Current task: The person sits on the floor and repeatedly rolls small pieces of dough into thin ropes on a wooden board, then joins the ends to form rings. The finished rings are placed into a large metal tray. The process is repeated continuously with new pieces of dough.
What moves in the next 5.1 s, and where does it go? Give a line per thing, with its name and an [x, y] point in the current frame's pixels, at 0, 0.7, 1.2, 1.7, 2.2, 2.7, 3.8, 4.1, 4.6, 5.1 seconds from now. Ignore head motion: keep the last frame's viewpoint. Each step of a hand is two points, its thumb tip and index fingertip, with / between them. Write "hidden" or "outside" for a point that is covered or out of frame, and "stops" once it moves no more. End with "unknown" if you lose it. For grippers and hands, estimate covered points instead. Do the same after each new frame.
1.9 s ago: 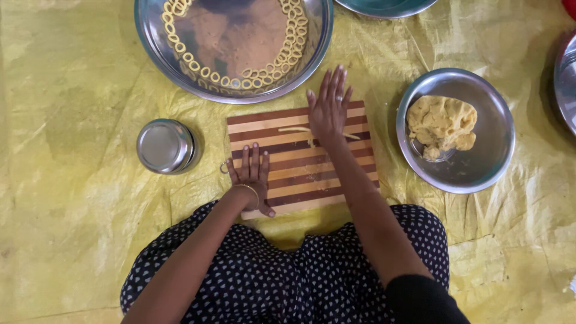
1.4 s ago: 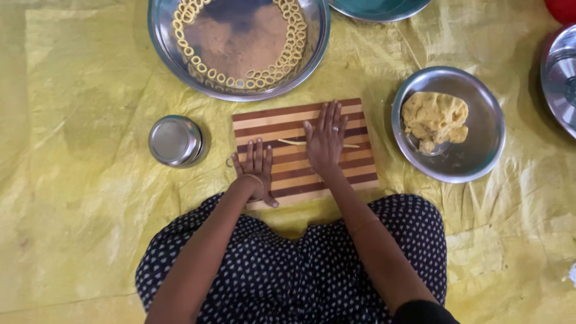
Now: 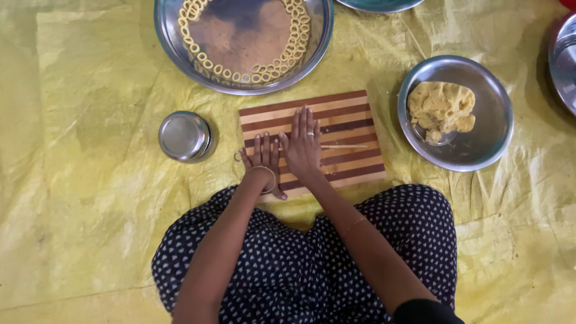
thin yellow dough rope: [322, 147] [321, 146] [314, 159] [319, 159] [317, 138] [314, 155] [315, 163] [315, 154] [314, 156] [316, 169]
left hand: [285, 200]/[276, 141] [275, 145]/[257, 115] [274, 146]/[257, 118] [274, 153]/[258, 124] [274, 151]/[260, 123] [267, 170]/[256, 122] [255, 172]/[255, 130] [262, 183]/[254, 131] [262, 183]/[254, 131] [263, 178]/[255, 130]
right hand: [281, 132]/[299, 109] [274, 115]/[292, 95] [269, 141]/[280, 117] [298, 143]/[320, 125] [292, 105]/[311, 89] [321, 145]/[336, 118] [329, 149]/[333, 123] [327, 134]/[331, 107] [303, 130]/[309, 102] [311, 138]/[321, 112]

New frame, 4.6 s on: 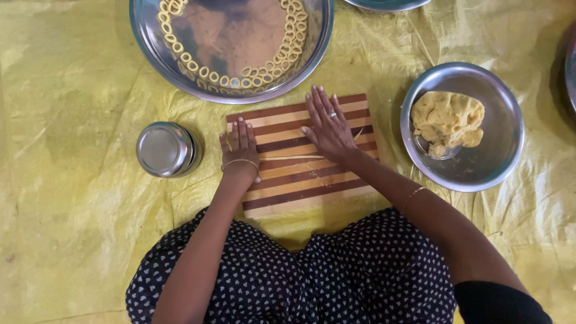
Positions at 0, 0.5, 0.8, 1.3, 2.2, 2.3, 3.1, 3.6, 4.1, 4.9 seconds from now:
thin yellow dough rope: [313, 157] [315, 171] [313, 170] [317, 169] [321, 159] [322, 164] [321, 154] [323, 169] [328, 166] [335, 164]
left hand: [256, 182]/[248, 124] [257, 176]/[249, 123] [256, 179]/[247, 124] [259, 177]/[250, 122] [259, 156]/[252, 119] [264, 159]/[252, 116] [264, 153]/[255, 118] [264, 141]/[266, 121] [289, 135]/[291, 131] [294, 150]/[296, 151]
right hand: [302, 128]/[310, 95] [311, 137]/[324, 107] [298, 99]/[317, 70] [300, 177]/[304, 145] [296, 155]/[304, 123] [295, 171]/[304, 137] [271, 125]/[285, 97] [303, 165]/[305, 149] [294, 170]/[291, 168] [319, 137]/[313, 129]

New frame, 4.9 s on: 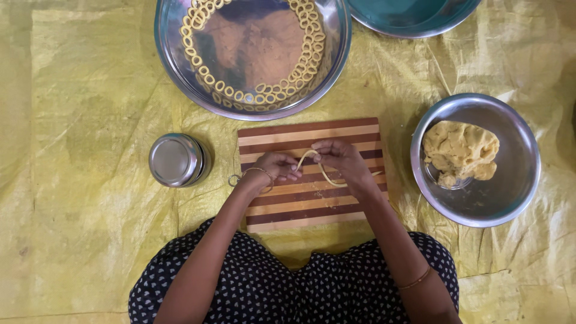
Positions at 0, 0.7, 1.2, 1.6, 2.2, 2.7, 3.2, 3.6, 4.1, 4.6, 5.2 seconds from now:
small yellow dough ring: hidden [300, 155] [302, 157] [305, 158] [294, 139] [293, 141] [291, 143] [291, 141] [286, 148] [286, 146] [289, 143]
left hand: [295, 166]/[298, 166] [299, 157]/[298, 154] [301, 162]/[301, 159] [302, 164]/[303, 160] [293, 142]/[293, 140] [289, 141]/[293, 139] [286, 138]/[290, 138] [288, 143]/[291, 137] [287, 138]/[288, 142] [284, 137]/[287, 143] [286, 143]/[289, 143]
right hand: [319, 157]/[314, 147] [307, 165]/[310, 151] [313, 165]/[311, 151] [314, 165]/[311, 150] [311, 166]/[300, 161] [301, 177]/[286, 167] [299, 177]/[283, 170] stops

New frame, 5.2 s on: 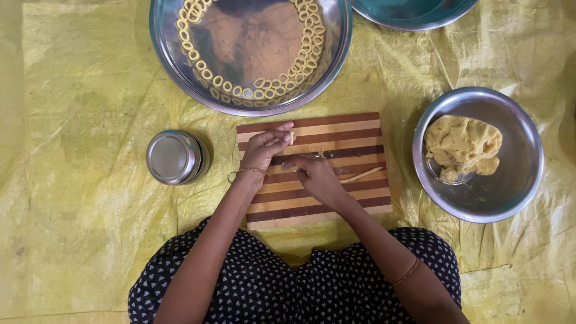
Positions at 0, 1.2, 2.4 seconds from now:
small yellow dough ring: [291, 138] [298, 155] [262, 78]
left hand: [289, 138]/[291, 138] [290, 155]/[290, 155] [239, 108]/[239, 104]
right hand: [303, 173]/[285, 168] [300, 162]/[293, 151] [269, 78]/[259, 71]

